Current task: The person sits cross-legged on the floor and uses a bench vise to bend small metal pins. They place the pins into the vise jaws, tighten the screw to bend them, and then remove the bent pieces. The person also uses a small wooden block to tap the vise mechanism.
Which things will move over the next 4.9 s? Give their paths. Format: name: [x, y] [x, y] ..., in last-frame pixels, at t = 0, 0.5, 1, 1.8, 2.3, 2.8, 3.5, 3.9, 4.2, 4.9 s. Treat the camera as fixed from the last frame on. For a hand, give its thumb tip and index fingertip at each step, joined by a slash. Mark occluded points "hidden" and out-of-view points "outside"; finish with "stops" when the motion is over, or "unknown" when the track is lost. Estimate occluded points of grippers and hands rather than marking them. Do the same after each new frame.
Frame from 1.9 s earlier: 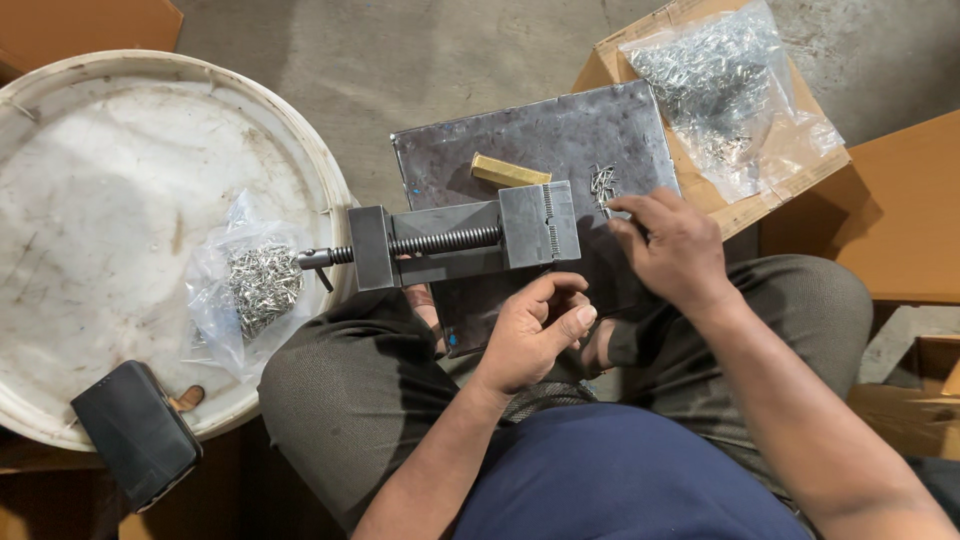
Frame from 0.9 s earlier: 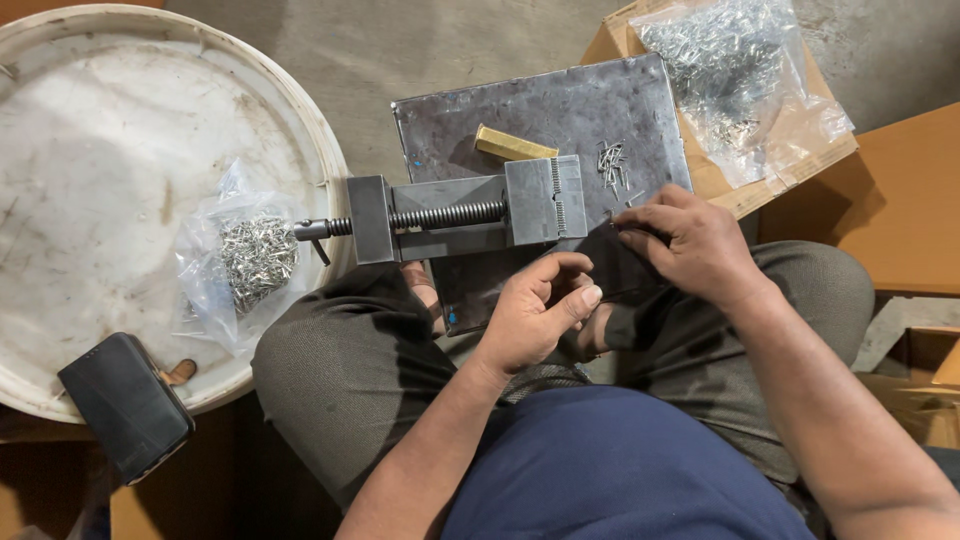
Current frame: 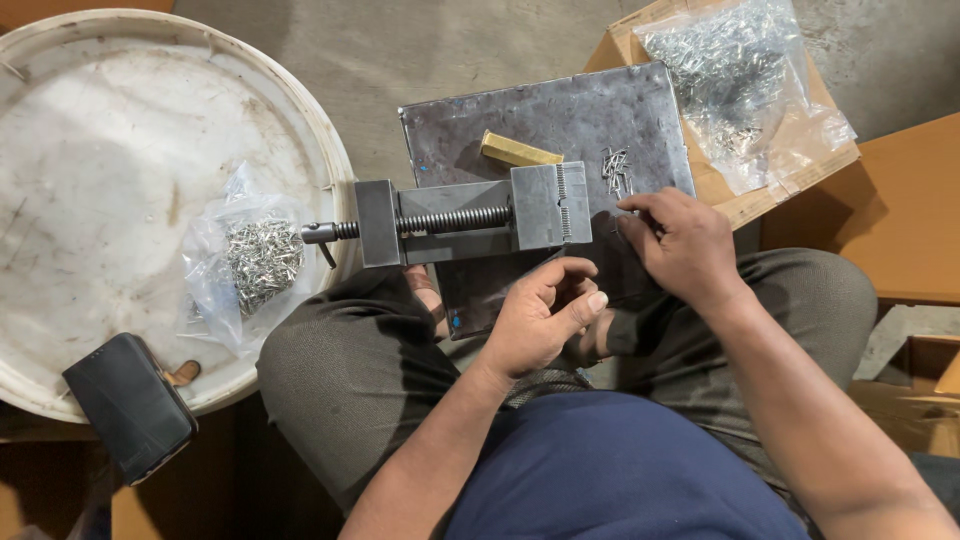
small metal pin: [621, 208] [629, 214] [596, 273] [574, 237] [566, 236] hidden hidden hidden hidden hidden
small metal pin: hidden hidden hidden [603, 273] [603, 273] [603, 273] [594, 299] [607, 285] [600, 283] [595, 251]
left hand: [600, 300]/[599, 277] [608, 299]/[601, 274] [592, 286]/[599, 279] [594, 289]/[590, 255] [593, 291]/[591, 255] [585, 290]/[589, 274] [589, 288]/[592, 268] [598, 294]/[602, 279] [592, 286]/[599, 289] [586, 283]/[589, 266]
right hand: [622, 221]/[624, 203] [631, 217]/[640, 211] [607, 273]/[612, 267] [583, 242]/[588, 228] [594, 236]/[592, 223] [621, 301]/[615, 274] [608, 320]/[592, 303] [618, 289]/[616, 283] [611, 289]/[612, 281] [602, 257]/[608, 244]

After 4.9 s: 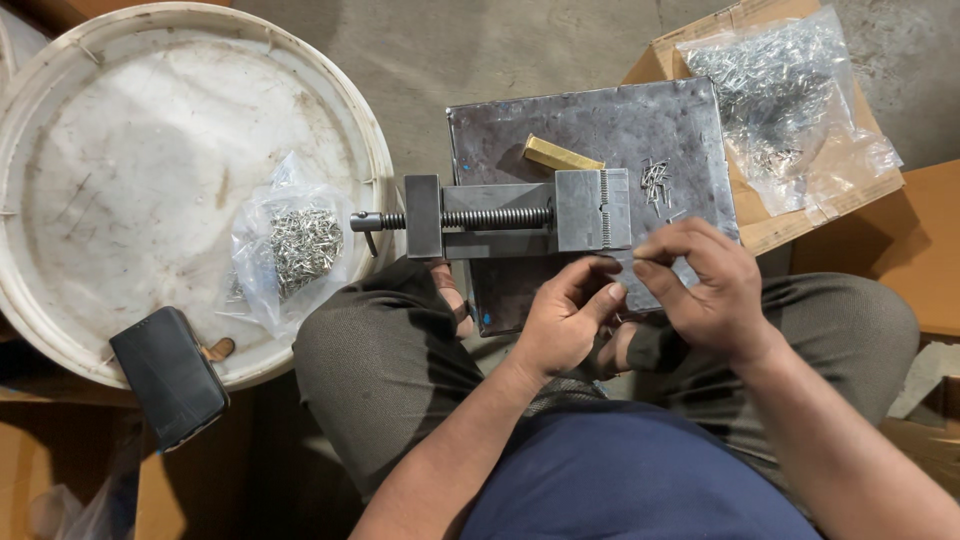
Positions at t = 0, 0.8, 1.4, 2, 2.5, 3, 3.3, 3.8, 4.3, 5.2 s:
small metal pin: [631, 258] [613, 244] [612, 246] [608, 246] hidden hidden hidden hidden hidden hidden
left hand: [619, 290]/[622, 274] [629, 297]/[627, 266] [634, 299]/[632, 267] [634, 306]/[626, 263] [632, 315]/[624, 262] [620, 314]/[616, 263] [619, 335]/[618, 314] [329, 208]/[338, 205] [342, 184]/[333, 157] [374, 162]/[387, 184]
right hand: [639, 263]/[647, 251] [623, 250]/[633, 240] [621, 252]/[627, 240] [664, 231]/[669, 219] [693, 248]/[696, 240] [691, 219]/[696, 207] [695, 213]/[702, 203] [678, 230]/[688, 210] [670, 231]/[679, 215] [682, 213]/[693, 194]

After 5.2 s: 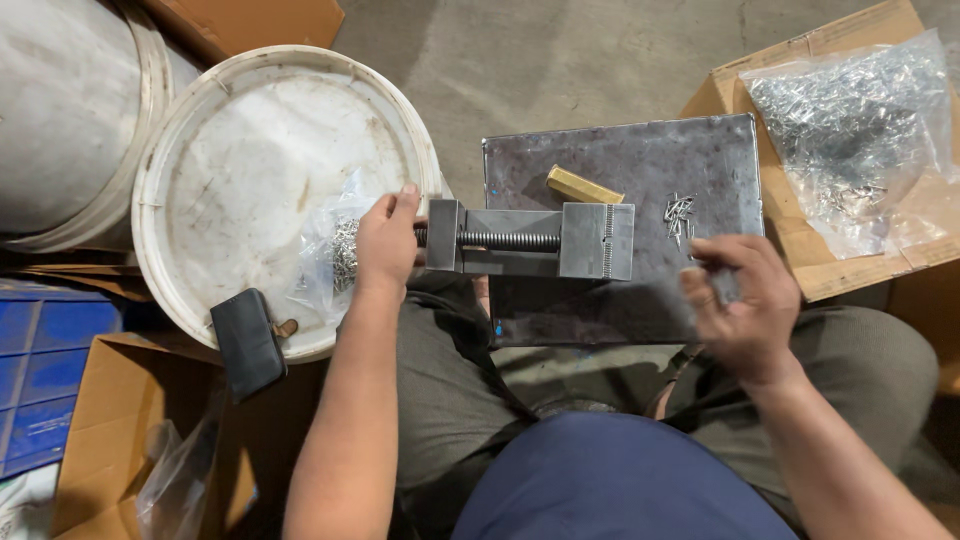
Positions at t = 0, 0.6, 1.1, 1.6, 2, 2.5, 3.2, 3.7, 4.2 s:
brass hexagonal bar: [585, 187] [585, 187] [585, 187] [579, 170] [656, 177] [632, 179] [628, 192] [619, 218] [616, 249]
left hand: [411, 186]/[425, 204] [421, 206]/[418, 229] [414, 199]/[413, 222] [554, 294]/[510, 216] [571, 287]/[575, 190] [569, 268]/[576, 206] [569, 267]/[574, 209] [578, 263]/[572, 209] [566, 263]/[570, 212]
right hand: [682, 255]/[696, 237] [533, 272]/[539, 178] [526, 204]/[533, 137] [538, 182]/[534, 133] [668, 142]/[669, 137] [626, 192]/[640, 143] [617, 201]/[627, 160] [612, 232]/[617, 194] [604, 263]/[608, 227]

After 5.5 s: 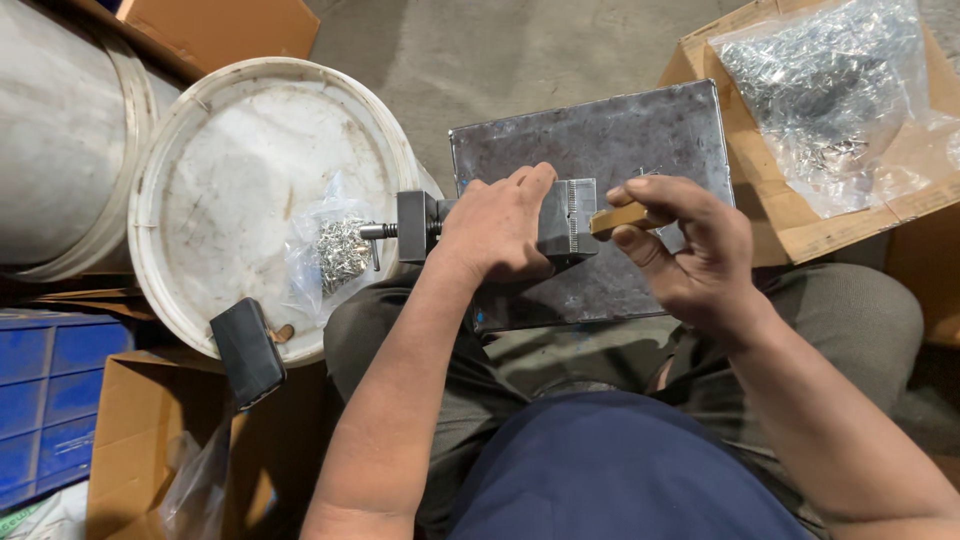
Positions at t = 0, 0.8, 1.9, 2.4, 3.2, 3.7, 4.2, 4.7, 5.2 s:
brass hexagonal bar: [626, 218] [599, 207] [630, 267] [628, 229] [658, 242] [632, 254] [657, 215] [531, 147] [535, 174]
left hand: [542, 266]/[542, 190] [545, 263]/[544, 191] [586, 177]/[580, 117] [456, 163]/[519, 112] [525, 169]/[546, 105] [565, 182]/[558, 108] [326, 192]/[302, 182] [321, 153]/[341, 153] [295, 186]/[333, 160]
right hand: [616, 233]/[634, 188] [583, 215]/[582, 173] [642, 270]/[643, 226] [628, 245]/[652, 189] [664, 245]/[686, 202] [629, 267]/[642, 224] [648, 220]/[658, 172] [500, 189]/[495, 160] [488, 208]/[510, 171]

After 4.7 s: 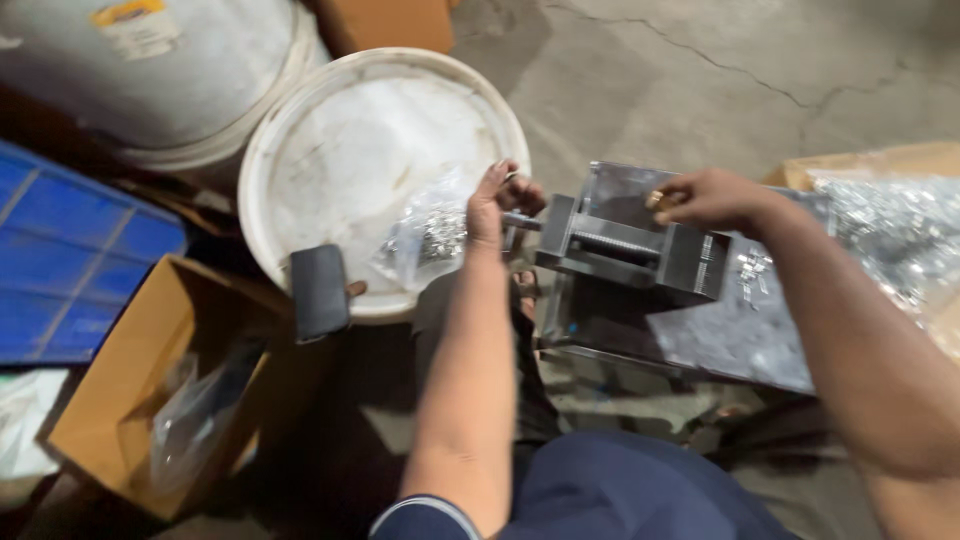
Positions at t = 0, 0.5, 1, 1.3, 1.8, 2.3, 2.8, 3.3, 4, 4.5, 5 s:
brass hexagonal bar: [665, 199] [660, 226] stops
bunch of small metal pins: [703, 264] [703, 264] [703, 264] [703, 264] [703, 264] [703, 264] [703, 264] [703, 264] [684, 297] [671, 320] [671, 327]
left hand: [503, 139]/[517, 146] [460, 159]/[505, 149] [489, 146]/[512, 151] [537, 156]/[540, 158] [527, 199]/[528, 165] [524, 185]/[515, 197] [528, 196]/[514, 201] [519, 190]/[499, 191] [655, 299]/[689, 312] [651, 300]/[694, 310] [664, 308]/[693, 319]
right hand: [635, 224]/[630, 200] [626, 235]/[650, 212] [620, 237]/[648, 218] [712, 196]/[693, 182] [782, 203]/[703, 191] [777, 207]/[697, 199] [771, 203]/[694, 200] [776, 208]/[705, 198] [673, 323]/[713, 233] [666, 356]/[706, 270] [694, 379]/[751, 309]

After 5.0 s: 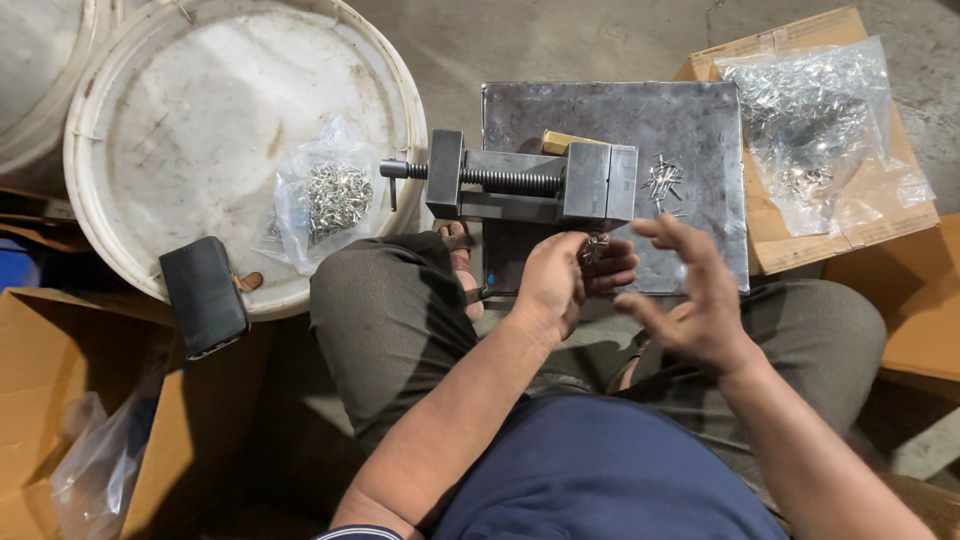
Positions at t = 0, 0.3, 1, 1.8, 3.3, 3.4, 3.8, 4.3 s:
bunch of small metal pins: [591, 251] [593, 254] [584, 264] [583, 272] [514, 260] stops
left hand: [583, 231]/[614, 237] [587, 228]/[602, 238] [581, 235]/[591, 241] [581, 244]/[590, 246] [516, 234]/[530, 242] stops
right hand: [618, 302]/[664, 217] [657, 274]/[681, 223] [655, 256]/[658, 231] [603, 265]/[596, 242] [583, 233]/[597, 232] [584, 234]/[599, 235] [585, 244]/[627, 229] [591, 229]/[633, 202]

